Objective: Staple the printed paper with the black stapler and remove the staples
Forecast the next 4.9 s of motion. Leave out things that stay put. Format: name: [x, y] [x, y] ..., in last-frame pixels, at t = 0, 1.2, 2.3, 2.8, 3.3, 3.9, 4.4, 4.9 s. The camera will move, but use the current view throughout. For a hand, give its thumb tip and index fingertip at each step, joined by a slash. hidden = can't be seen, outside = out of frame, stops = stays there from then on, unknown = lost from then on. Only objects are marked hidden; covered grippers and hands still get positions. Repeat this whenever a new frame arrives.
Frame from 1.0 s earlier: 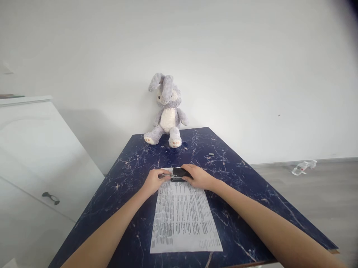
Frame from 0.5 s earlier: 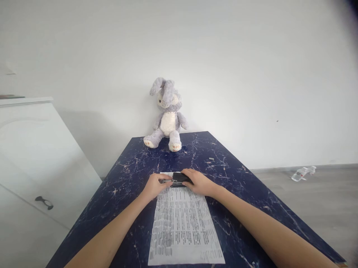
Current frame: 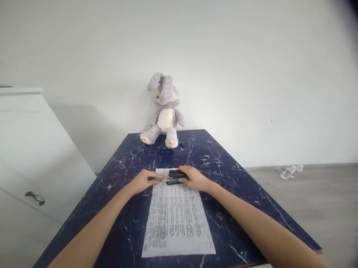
black stapler: [176, 177] [181, 181] [198, 184] [198, 184] [198, 184] [176, 186] [202, 163] [202, 167]
printed paper: [177, 213] [177, 213] [177, 213] [177, 213] [177, 213] [177, 213] [172, 205] [178, 203]
left hand: [161, 183]/[165, 177] [165, 179]/[169, 172] [144, 162]/[148, 162] [126, 159]/[129, 160] [147, 165]/[151, 166] [163, 179]/[166, 174] [160, 180]/[167, 170] [161, 177]/[169, 170]
right hand: [180, 179]/[177, 175] [182, 185]/[181, 180] [188, 163]/[183, 157] [153, 168]/[143, 161] [175, 168]/[165, 163] [175, 190]/[172, 181] [198, 154]/[199, 155] [198, 169]/[193, 165]

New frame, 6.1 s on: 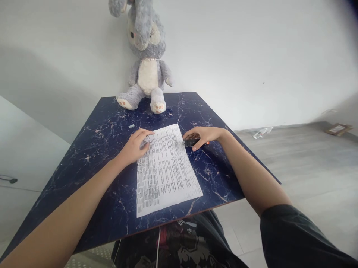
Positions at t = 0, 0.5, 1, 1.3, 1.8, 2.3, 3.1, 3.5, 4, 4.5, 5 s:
black stapler: [195, 141] [195, 143] [197, 142] [198, 143] [197, 144] [195, 145] [184, 130] [172, 142] [165, 152] stops
printed paper: [166, 168] [165, 168] [164, 169] [162, 171] [160, 172] [156, 175] [163, 173] [167, 170] stops
left hand: [148, 143]/[154, 135] [148, 142]/[155, 135] [150, 144]/[157, 136] [151, 145]/[158, 137] [150, 144]/[158, 138] [150, 144]/[158, 138] [156, 155]/[158, 143] [153, 149]/[158, 140] [149, 145]/[151, 136] [151, 145]/[156, 138] [151, 145]/[156, 138]
right hand: [194, 150]/[183, 143] [192, 151]/[185, 149] [190, 149]/[187, 148] [189, 151]/[185, 148] [189, 151]/[183, 149] [184, 153]/[190, 151] [176, 123]/[179, 125] [168, 144]/[170, 142] [163, 158]/[163, 152] [179, 155]/[163, 149] [179, 156]/[162, 150]

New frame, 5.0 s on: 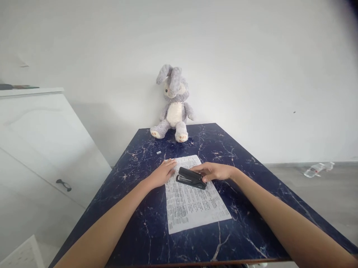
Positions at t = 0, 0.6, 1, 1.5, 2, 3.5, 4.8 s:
black stapler: [191, 178] [191, 178] [189, 174] [186, 169] [191, 177] [190, 177] [191, 169]
left hand: [176, 171]/[180, 164] [165, 154]/[174, 159] [167, 154]/[173, 158] [177, 163]/[175, 163] [181, 170]/[180, 167] [159, 161]/[161, 162] [178, 168]/[181, 164]
right hand: [203, 183]/[187, 176] [199, 185]/[185, 175] [193, 178]/[180, 171] [194, 170]/[182, 166] [184, 179]/[181, 167] [189, 173]/[184, 161] [191, 173]/[183, 162]

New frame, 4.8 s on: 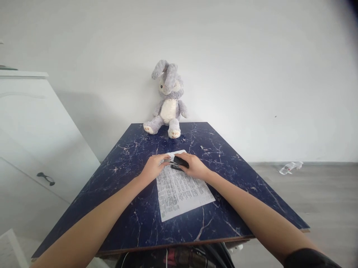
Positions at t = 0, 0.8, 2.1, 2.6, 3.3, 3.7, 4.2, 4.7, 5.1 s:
black stapler: [181, 163] [180, 167] [184, 170] [184, 167] [193, 160] [192, 164] [190, 170] [192, 169] [195, 176]
printed paper: [181, 186] [181, 186] [181, 186] [181, 186] [169, 190] [163, 189] [158, 188] [159, 188] [159, 185]
left hand: [169, 162]/[171, 158] [171, 167]/[174, 166] [175, 175]/[177, 164] [174, 167]/[175, 162] [173, 171]/[174, 171] [173, 176]/[182, 173] [174, 174]/[181, 169] [174, 170]/[177, 169] [172, 166]/[175, 164]
right hand: [180, 166]/[174, 157] [180, 169]/[172, 159] [183, 174]/[175, 163] [183, 171]/[175, 158] [191, 165]/[185, 153] [190, 168]/[183, 158] [191, 177]/[182, 169] [192, 176]/[189, 170] [196, 185]/[191, 178]

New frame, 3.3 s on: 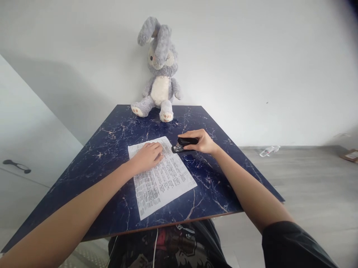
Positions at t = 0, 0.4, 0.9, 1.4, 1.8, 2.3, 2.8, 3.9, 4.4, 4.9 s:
black stapler: [186, 144] [185, 148] [183, 154] [184, 154] [188, 160] [187, 163] [186, 163] stops
printed paper: [159, 175] [153, 174] [148, 173] [149, 173] [149, 170] [148, 167] hidden [148, 166] stops
left hand: [164, 156]/[165, 156] [165, 161]/[174, 157] [165, 158]/[173, 154] [165, 155]/[168, 153] [163, 151]/[167, 148] [171, 169]/[179, 157] unknown
right hand: [184, 149]/[178, 137] [183, 153]/[175, 142] [183, 162]/[174, 154] [184, 161]/[181, 155] [188, 169]/[183, 163] [187, 171]/[180, 166] [185, 168]/[180, 165] [182, 170]/[178, 168] [181, 170]/[178, 168] [179, 170]/[184, 171]

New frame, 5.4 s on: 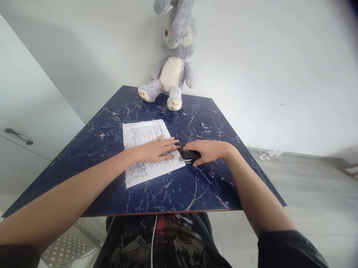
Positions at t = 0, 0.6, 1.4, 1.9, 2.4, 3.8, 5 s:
black stapler: [191, 156] [168, 138] [191, 151] [183, 140] [182, 143] [175, 139] [175, 139]
printed paper: [151, 153] [151, 152] [173, 163] stops
left hand: [173, 158]/[182, 148] [155, 120]/[155, 132] [166, 141]/[170, 135] [161, 134]/[168, 133] [160, 123]/[164, 127] [123, 102]/[133, 106] [154, 132]/[163, 130]
right hand: [191, 163]/[189, 159] [166, 143]/[173, 142] [193, 165]/[193, 159] [180, 151]/[184, 146] [189, 154]/[183, 150] [165, 123]/[166, 117] [180, 124]/[176, 123]

